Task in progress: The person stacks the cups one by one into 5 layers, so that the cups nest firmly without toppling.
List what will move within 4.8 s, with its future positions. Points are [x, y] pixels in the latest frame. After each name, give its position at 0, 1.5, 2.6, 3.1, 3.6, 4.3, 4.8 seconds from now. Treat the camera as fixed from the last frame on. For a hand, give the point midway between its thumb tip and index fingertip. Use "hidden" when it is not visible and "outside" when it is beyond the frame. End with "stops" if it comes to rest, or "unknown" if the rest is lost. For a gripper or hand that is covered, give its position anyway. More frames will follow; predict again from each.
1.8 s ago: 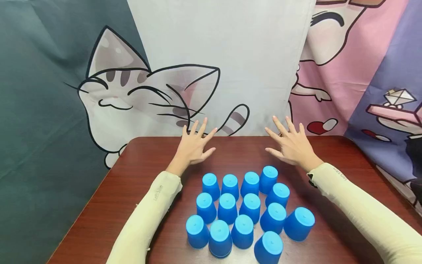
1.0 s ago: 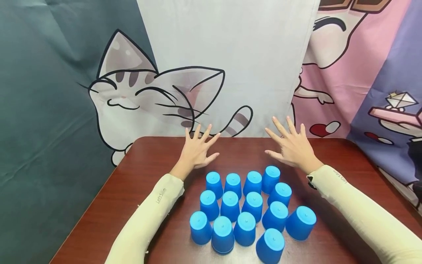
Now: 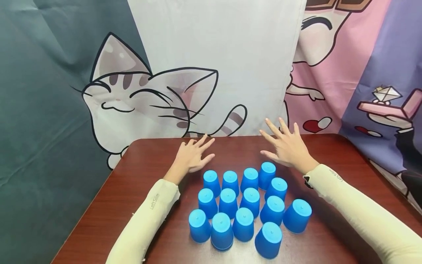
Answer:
blue plastic cup: [212, 183] [211, 183] [210, 162] [208, 153] [207, 148] stops
left hand: [213, 147] [214, 176] [211, 156] [207, 145] [207, 140] [207, 138] [203, 138]
right hand: [261, 142] [268, 168] [267, 171] [266, 172] [266, 171] [265, 171] [263, 168]

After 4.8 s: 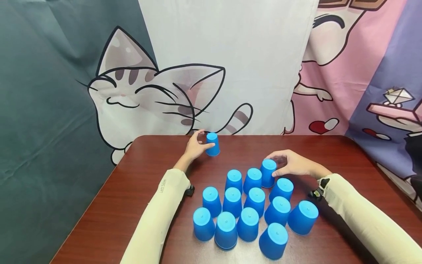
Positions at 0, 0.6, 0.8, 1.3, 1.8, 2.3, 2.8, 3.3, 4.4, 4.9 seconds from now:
blue plastic cup: [268, 173] [263, 158] [260, 155] [252, 145] [243, 142] [237, 142] [234, 143] [230, 142] stops
left hand: [208, 137] [208, 137] [209, 137] [209, 137] [208, 138] [208, 140] [207, 139] [208, 141] [207, 142] [215, 149]
right hand: [269, 168] [263, 153] [261, 149] [252, 140] [244, 137] [239, 138] [235, 139] [232, 140] [243, 142] [251, 151]

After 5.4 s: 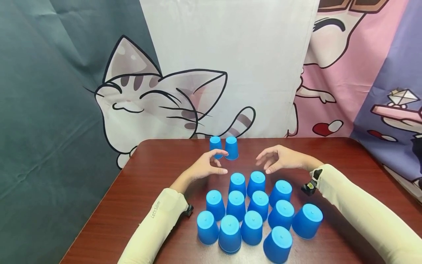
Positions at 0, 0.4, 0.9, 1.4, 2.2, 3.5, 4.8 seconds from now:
blue plastic cup: [237, 186] [237, 186] [238, 185] [238, 181] [243, 162] [246, 149] [246, 149]
left hand: [227, 162] [235, 173] [238, 179] [239, 176] [244, 154] [247, 140] [246, 141]
right hand: [261, 167] [260, 174] [258, 180] [260, 179] [263, 174] [266, 174] [267, 174]

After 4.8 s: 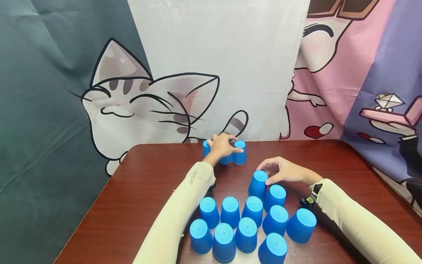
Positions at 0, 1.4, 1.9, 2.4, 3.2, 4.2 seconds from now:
blue plastic cup: [258, 185] [258, 180] [257, 175] [259, 169] [259, 155] [255, 151]
left hand: [240, 145] [230, 143] [225, 145] [218, 147] [227, 163] [232, 193]
right hand: [260, 178] [260, 172] [259, 167] [262, 160] [263, 147] [257, 144]

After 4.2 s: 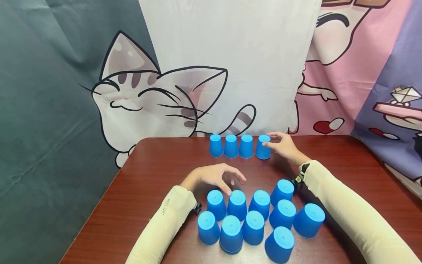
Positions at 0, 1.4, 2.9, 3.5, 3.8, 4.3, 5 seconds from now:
blue plastic cup: [282, 193] [282, 193] [284, 194] [284, 190] [282, 184] [280, 173] [279, 162]
blue plastic cup: [216, 205] [216, 205] [217, 204] [218, 200] [222, 192] [226, 181] [228, 166]
left hand: [240, 188] [236, 193] [218, 202] [220, 196] [224, 188] [228, 176] [228, 161]
right hand: [265, 139] [275, 154] [287, 189] [286, 183] [285, 176] [284, 166] [282, 154]

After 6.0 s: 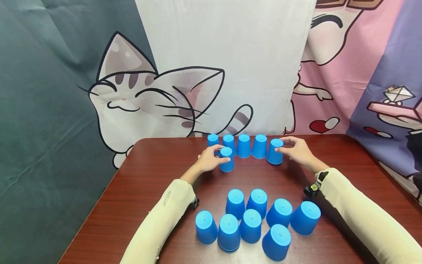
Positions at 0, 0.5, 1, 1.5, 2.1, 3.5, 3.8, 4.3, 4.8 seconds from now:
blue plastic cup: [227, 160] [227, 159] [227, 159] [227, 158] [225, 157] [221, 137] [221, 135] [220, 133] [221, 131]
left hand: [227, 153] [227, 153] [226, 154] [226, 154] [223, 152] [217, 132] [217, 130] [216, 128] [218, 126]
right hand: [278, 144] [280, 141] [281, 141] [282, 142] [291, 148] [300, 182] [305, 192] [310, 202] [307, 205]

